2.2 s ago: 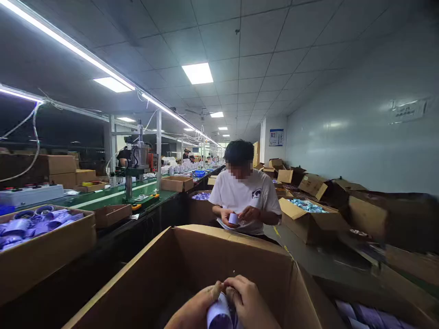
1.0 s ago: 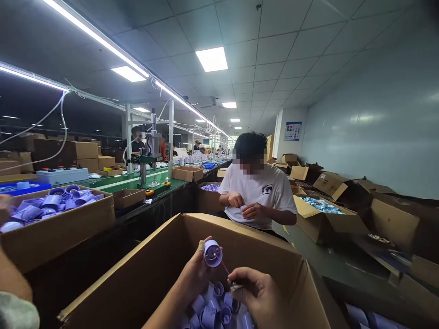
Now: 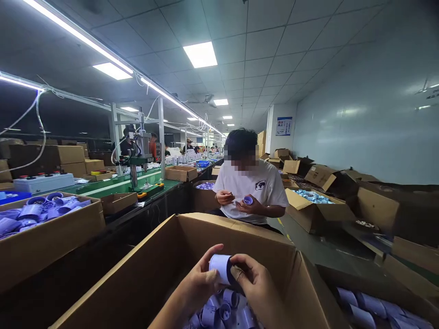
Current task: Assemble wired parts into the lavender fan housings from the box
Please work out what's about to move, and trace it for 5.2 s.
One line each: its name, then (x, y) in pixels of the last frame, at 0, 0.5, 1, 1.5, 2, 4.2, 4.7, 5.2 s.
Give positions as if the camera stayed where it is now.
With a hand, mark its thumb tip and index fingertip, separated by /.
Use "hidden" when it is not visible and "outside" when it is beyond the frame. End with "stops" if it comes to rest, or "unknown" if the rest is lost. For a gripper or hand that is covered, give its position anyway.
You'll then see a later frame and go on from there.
lavender fan housing: (221, 270) (220, 269) (220, 267) (225, 282) (227, 288) hidden hidden hidden
left hand: (218, 271)/(222, 247) (223, 295)/(220, 258) (221, 292)/(217, 257) (227, 303)/(228, 266) (217, 311)/(228, 277) unknown
right hand: (229, 267)/(227, 265) (231, 271)/(228, 266) (226, 273)/(221, 268) (239, 284)/(227, 264) (242, 289)/(225, 274) unknown

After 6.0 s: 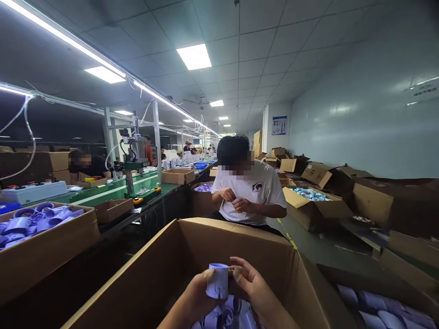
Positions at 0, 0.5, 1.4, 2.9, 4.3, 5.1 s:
lavender fan housing: (217, 281) (216, 284) (221, 295) (214, 261) (224, 273) (231, 293)
small motor with wires: (234, 270) (236, 276) (246, 281) (235, 283) (233, 274) hidden
left hand: (215, 269)/(227, 274) (217, 276)/(231, 279) (222, 320)/(234, 302) (221, 272)/(215, 249) (225, 279)/(227, 262) (233, 301)/(236, 282)
right hand: (234, 273)/(229, 266) (234, 277)/(234, 278) (242, 282)/(239, 282) (232, 286)/(231, 277) (228, 278)/(227, 272) (237, 290)/(235, 283)

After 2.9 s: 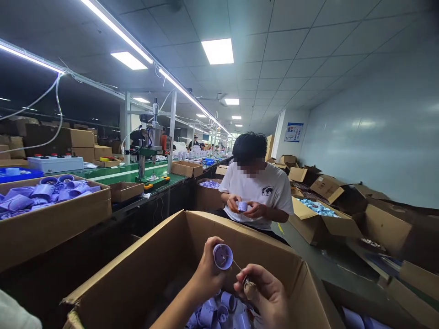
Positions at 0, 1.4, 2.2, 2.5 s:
lavender fan housing: (222, 257) (231, 270) (237, 292) (239, 300)
small motor with wires: (246, 282) (241, 273) hidden hidden
left hand: (227, 269)/(223, 245) (231, 276)/(236, 260) (238, 299)/(243, 281) (236, 307)/(247, 296)
right hand: (245, 286)/(241, 276) (236, 276)/(235, 270) (242, 289)/(242, 282) (251, 301)/(245, 289)

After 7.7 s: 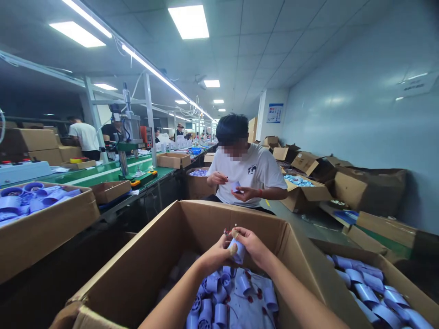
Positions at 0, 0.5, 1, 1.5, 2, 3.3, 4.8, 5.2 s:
lavender fan housing: (237, 250) (228, 259) (225, 247) (226, 247) (230, 259) (222, 254) (224, 245) (227, 246)
small motor with wires: (234, 230) (245, 236) (252, 231) (232, 241) (243, 242) (241, 238) (251, 243) (248, 244)
left hand: (241, 244)/(239, 236) (237, 263)/(234, 253) (231, 253)/(227, 252) (235, 253)/(234, 254) (239, 250)/(244, 251) (223, 230)/(230, 236) (230, 254)/(225, 234) (232, 256)/(228, 239)
right hand: (231, 232)/(230, 235) (245, 233)/(241, 237) (250, 229)/(247, 228) (233, 241)/(227, 248) (243, 232)/(239, 239) (242, 237)/(235, 235) (253, 247)/(245, 237) (255, 248)/(244, 239)

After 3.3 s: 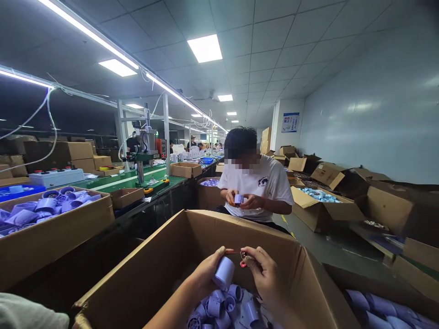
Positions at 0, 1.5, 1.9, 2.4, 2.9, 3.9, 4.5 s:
lavender fan housing: (224, 272) (224, 262) (227, 263) (229, 263) (235, 271) (234, 276) (229, 265)
small motor with wires: (244, 256) (251, 263) (248, 263) (238, 266) (236, 273) hidden (227, 265)
left hand: (225, 244)/(234, 252) (231, 273)/(226, 249) (233, 275)/(229, 255) (237, 277)/(231, 255) (237, 279)/(239, 260) (233, 271)/(240, 266) (239, 278)/(233, 261)
right hand: (244, 255)/(237, 252) (254, 268)/(246, 255) (255, 269)/(243, 257) (244, 268)/(234, 260) (241, 273)/(234, 272) (231, 274)/(234, 265) (231, 260)/(233, 264)

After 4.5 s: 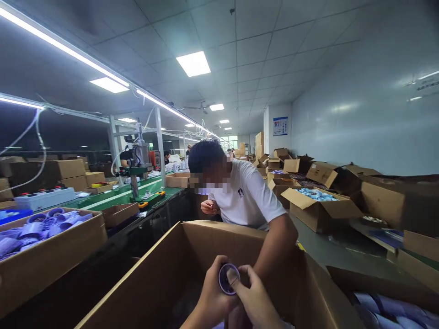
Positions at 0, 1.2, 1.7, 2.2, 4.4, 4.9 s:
lavender fan housing: hidden (226, 289) (226, 287) (221, 275) hidden hidden
small motor with wires: hidden hidden hidden (250, 272) (244, 259) (244, 280)
lavender fan housing: hidden hidden hidden hidden (217, 274) (219, 252)
left hand: (241, 293)/(234, 274) (218, 270)/(226, 263) (106, 195)/(111, 214) (233, 271)/(225, 260) (222, 285)/(220, 269) (214, 239)/(223, 248)

